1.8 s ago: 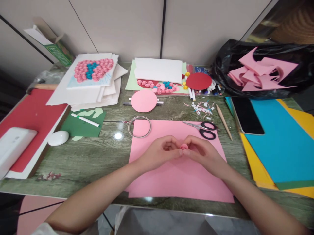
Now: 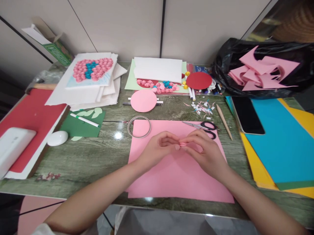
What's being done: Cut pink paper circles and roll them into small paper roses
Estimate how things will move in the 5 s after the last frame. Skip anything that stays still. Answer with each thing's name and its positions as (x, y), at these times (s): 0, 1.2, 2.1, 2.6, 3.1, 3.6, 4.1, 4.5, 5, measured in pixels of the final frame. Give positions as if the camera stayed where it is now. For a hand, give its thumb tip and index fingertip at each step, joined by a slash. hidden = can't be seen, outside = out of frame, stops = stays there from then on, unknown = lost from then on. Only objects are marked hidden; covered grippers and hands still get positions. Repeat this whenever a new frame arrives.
small pink paper rose: (183, 144) (183, 148) (183, 148) (182, 149) (183, 149) (182, 150) (183, 147) (185, 144) (187, 106)
right hand: (183, 146)/(180, 144) (183, 148)/(181, 148) (182, 148)/(180, 148) (180, 150)/(179, 147) (181, 149)/(180, 148) (181, 150)/(182, 150) (182, 148)/(180, 146) (184, 145)/(183, 144) (186, 107)/(183, 106)

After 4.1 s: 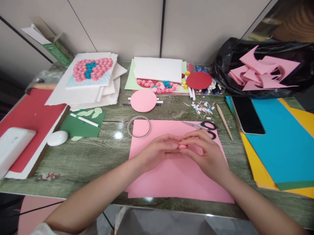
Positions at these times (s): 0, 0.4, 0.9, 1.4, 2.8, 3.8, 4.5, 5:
small pink paper rose: (183, 147) (185, 144) (187, 106) (166, 86) hidden hidden hidden hidden
pink paper circle: (143, 101) (143, 101) (143, 101) (143, 101) (182, 115) (175, 122) (164, 113) (158, 115)
black-handled scissors: (203, 127) (203, 127) (203, 127) (203, 127) (203, 127) (204, 130) (201, 131) (191, 146)
left hand: (180, 147)/(183, 142) (179, 146)/(180, 142) (181, 148)/(181, 146) (184, 156)/(183, 152) (165, 133)/(165, 124) (168, 132)/(168, 126) (160, 127)/(156, 117) (161, 129)/(154, 120)
right hand: (181, 148)/(180, 146) (184, 145)/(183, 144) (186, 107)/(183, 106) (165, 85)/(163, 84) (201, 115)/(205, 115) (208, 134)/(210, 132) (198, 138)/(194, 138) (188, 151)/(187, 156)

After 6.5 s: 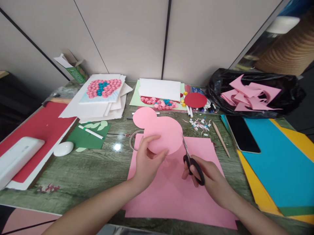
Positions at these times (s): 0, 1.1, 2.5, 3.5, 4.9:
left hand: (165, 149)/(158, 138) (164, 150)/(161, 139) (166, 152)/(163, 144) (164, 150)/(160, 138) (165, 152)/(159, 136)

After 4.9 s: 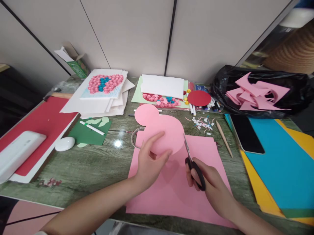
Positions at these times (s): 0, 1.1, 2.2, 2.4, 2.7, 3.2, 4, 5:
pink paper circle: (164, 134) (167, 137) (169, 139) (169, 138) (169, 137) (168, 135) (173, 140) (176, 143)
black-handled scissors: (191, 163) (191, 160) (194, 159) (194, 159) (194, 159) (198, 157) (201, 155) (208, 156)
left hand: (168, 150)/(162, 134) (170, 152)/(165, 135) (172, 154)/(167, 136) (170, 153)/(167, 135) (168, 152)/(167, 134) (167, 150)/(166, 131) (171, 155)/(173, 136) (169, 158)/(175, 139)
right hand: (190, 168)/(190, 178) (191, 166)/(188, 175) (192, 165)/(190, 170) (193, 166)/(192, 173) (195, 166)/(196, 177) (198, 163)/(204, 177) (203, 163)/(207, 173) (210, 163)/(216, 173)

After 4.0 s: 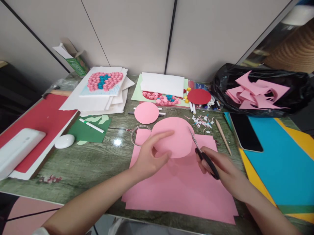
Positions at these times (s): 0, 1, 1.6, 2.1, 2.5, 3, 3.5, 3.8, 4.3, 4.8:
pink paper circle: (173, 137) (176, 140) (178, 144) (179, 145) (177, 136) (176, 138) (176, 137) (174, 136) (172, 132) (177, 138)
black-handled scissors: (201, 153) (207, 153) (209, 153) (212, 154) (209, 151) (203, 151) stops
left hand: (170, 152)/(172, 133) (169, 155)/(175, 137) (172, 158)/(178, 139) (171, 159)/(180, 140) (170, 149)/(172, 139) (172, 151)/(171, 139) (171, 151)/(172, 140) (170, 150)/(172, 142) (170, 148)/(169, 135) (173, 152)/(174, 139)
right hand: (202, 160)/(206, 170) (209, 160)/(215, 170) (210, 159)/(216, 168) (217, 160)/(225, 170) (210, 157)/(218, 167) (203, 158)/(208, 167) (204, 157)/(211, 167) (205, 157)/(211, 167) (204, 157)/(211, 167) (203, 156)/(209, 165)

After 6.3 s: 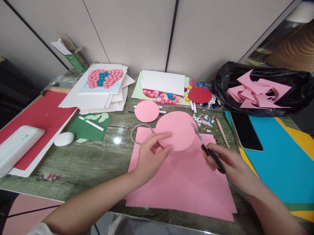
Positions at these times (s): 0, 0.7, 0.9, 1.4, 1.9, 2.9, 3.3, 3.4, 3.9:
left hand: (172, 146)/(172, 135) (173, 148)/(175, 140) (172, 147)/(175, 143) (171, 145)/(171, 135) (173, 149)/(174, 137) (170, 146)/(173, 138) (170, 146)/(170, 134) (170, 145)/(169, 134) (172, 148)/(173, 137)
right hand: (206, 155)/(214, 166) (205, 153)/(213, 164) (206, 153)/(213, 164) (207, 155)/(213, 164) (204, 154)/(209, 161) (207, 153)/(212, 162) (207, 155)/(211, 163) (206, 155)/(211, 164) (204, 155)/(212, 162)

